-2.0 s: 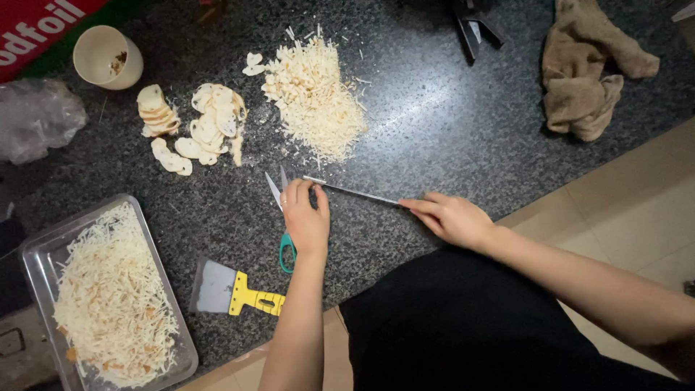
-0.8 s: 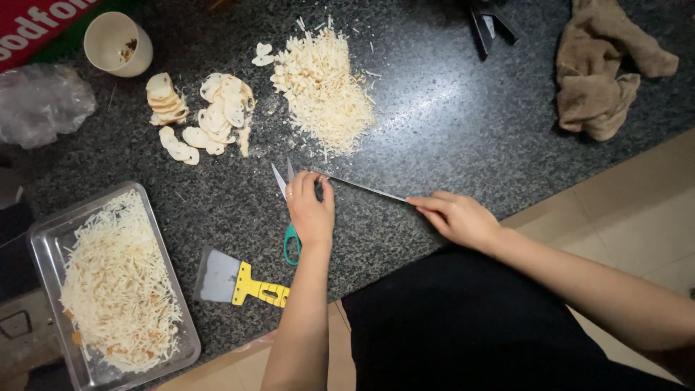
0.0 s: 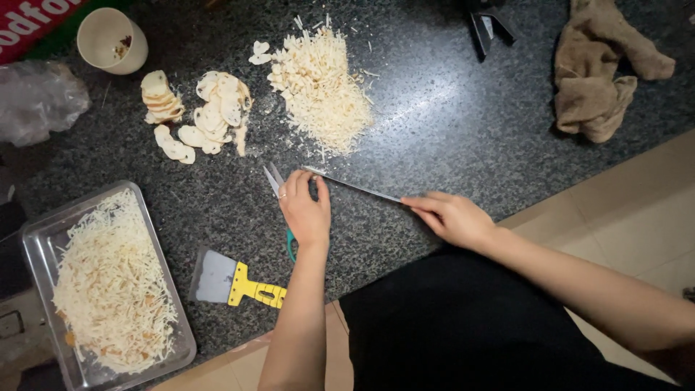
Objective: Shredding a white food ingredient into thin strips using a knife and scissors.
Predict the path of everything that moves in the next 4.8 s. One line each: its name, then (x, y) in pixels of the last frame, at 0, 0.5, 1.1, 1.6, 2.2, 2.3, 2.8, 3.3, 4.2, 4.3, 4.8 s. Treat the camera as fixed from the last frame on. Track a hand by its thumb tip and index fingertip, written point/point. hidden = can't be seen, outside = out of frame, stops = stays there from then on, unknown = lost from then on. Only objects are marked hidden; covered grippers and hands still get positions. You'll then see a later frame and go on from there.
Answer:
right hand: (416, 211)/(405, 203) (417, 207)/(405, 199) (407, 205)/(398, 197) (408, 203)/(398, 195) (410, 207)/(398, 199) (419, 210)/(407, 201) (409, 210)/(398, 202) (419, 215)/(408, 206) (406, 208)/(393, 200) stops

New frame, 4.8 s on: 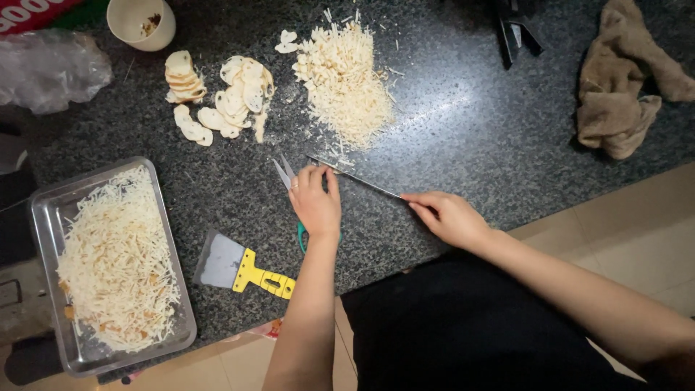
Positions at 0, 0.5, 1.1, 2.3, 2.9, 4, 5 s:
long knife with wooden handle: (384, 189) (396, 194) (395, 191) (397, 191) (397, 162) (396, 137) (385, 168)
oval white food slice: hidden hidden hidden hidden hidden (239, 66) (331, 169)
left hand: (330, 171)/(328, 170) (330, 174)/(329, 174) (328, 173)/(327, 174) (328, 171)/(324, 168) (321, 168)/(318, 169) (246, 70)/(234, 53) (325, 176)/(325, 163)
right hand: (415, 209)/(404, 200) (428, 213)/(417, 203) (424, 209)/(413, 201) (430, 206)/(419, 198) (425, 180)/(414, 176) (424, 155)/(425, 151) (415, 181)/(408, 173)

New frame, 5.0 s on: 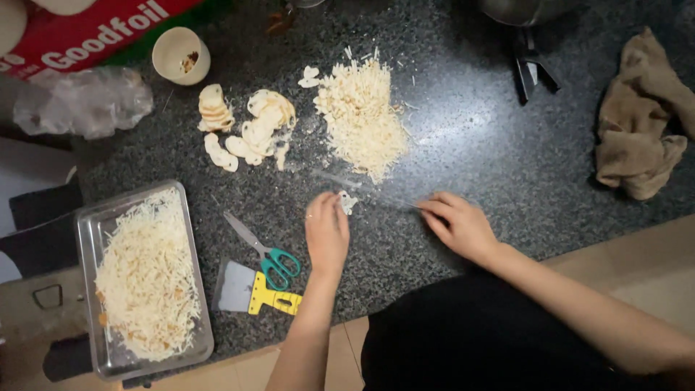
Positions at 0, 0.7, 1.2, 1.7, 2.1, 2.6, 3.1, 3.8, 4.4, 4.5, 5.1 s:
long knife with wooden handle: (397, 202) (398, 218) (384, 215) (398, 220) (399, 223) (400, 220) (402, 214) (402, 214) (402, 217) (403, 219) (396, 213)
left hand: (340, 208)/(340, 196) (349, 221)/(351, 204) (348, 223)/(350, 204) (349, 223)/(353, 206) (348, 222)/(351, 207) (350, 218)/(351, 206) (344, 207)/(344, 195) (357, 215)/(350, 194) stops
right hand: (427, 215)/(421, 207) (434, 240)/(418, 228) (420, 237)/(403, 224) (433, 245)/(420, 230) (434, 246)/(420, 231) (435, 247)/(420, 231) (437, 244)/(424, 228) (438, 243)/(424, 228) (440, 246)/(425, 229) (440, 243)/(423, 229) (434, 243)/(418, 227)

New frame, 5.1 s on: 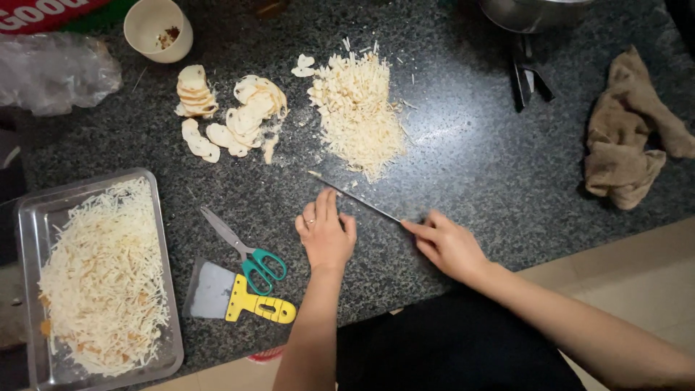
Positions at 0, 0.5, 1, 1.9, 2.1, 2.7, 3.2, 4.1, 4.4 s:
long knife with wooden handle: (383, 213) (396, 221) (395, 221) (388, 214) (391, 215) (386, 214) (391, 215) (368, 208) (389, 197)
oval white food slice: (331, 195) (324, 218) (337, 196) (335, 194) (337, 193) (338, 198) (337, 200) (342, 197) (342, 195)
left hand: (342, 216)/(334, 190) (332, 232)/(333, 224) (351, 215)/(349, 194) (350, 216)/(347, 193) (349, 216)/(347, 195) stops
right hand: (420, 244)/(404, 228) (428, 251)/(414, 236) (427, 248)/(414, 230) (423, 244)/(408, 226) (426, 244)/(410, 227) (421, 244)/(407, 227) (426, 246)/(411, 227) (407, 234)/(390, 220) (418, 224)/(406, 205)

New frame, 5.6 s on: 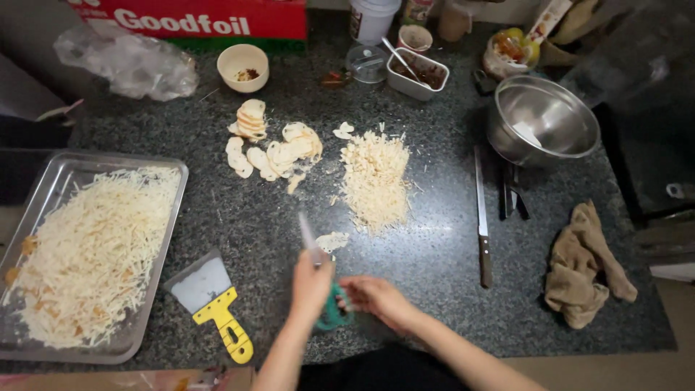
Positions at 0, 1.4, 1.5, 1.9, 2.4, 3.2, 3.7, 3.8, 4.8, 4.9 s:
green-handled scissors: (323, 274) (385, 268) (380, 266) (384, 262) (379, 263) (376, 264) (376, 266) (376, 265) (376, 270) (376, 271)
oval white food slice: (332, 241) (337, 236) (342, 237) (351, 236) (348, 235) (355, 239) stops
left hand: (323, 267)/(320, 252) (337, 244)/(334, 240) (340, 246)/(338, 240) (353, 255)/(354, 235) (349, 237)/(337, 227) (355, 240)/(344, 228) stops
right hand: (356, 283)/(340, 283) (391, 277)/(383, 273) (390, 275)/(379, 271) (392, 270)/(381, 267) (393, 273)/(376, 271) (381, 282)/(378, 274) stops

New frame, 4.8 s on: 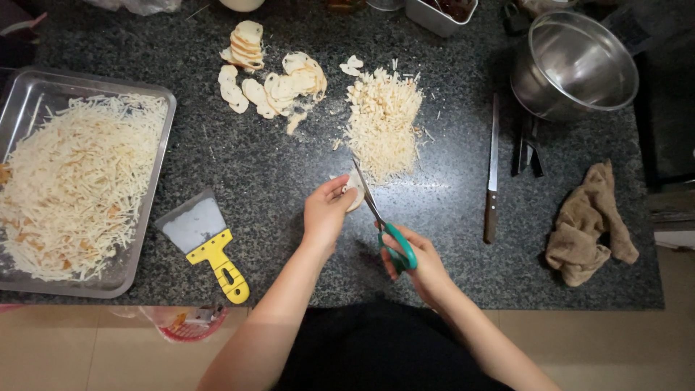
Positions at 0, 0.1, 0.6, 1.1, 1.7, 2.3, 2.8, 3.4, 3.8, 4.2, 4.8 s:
left hand: (355, 192)/(346, 178) (355, 192)/(345, 178) (353, 192)/(342, 177) (348, 190)/(335, 176) (345, 189)/(329, 174) (347, 188)/(326, 173) (346, 188)/(324, 172) (348, 188)/(322, 172) (345, 187)/(316, 171) stops
right hand: (384, 234)/(378, 227) (384, 234)/(378, 227) (383, 236)/(376, 229) (379, 245)/(377, 231) (373, 252)/(376, 231) stops

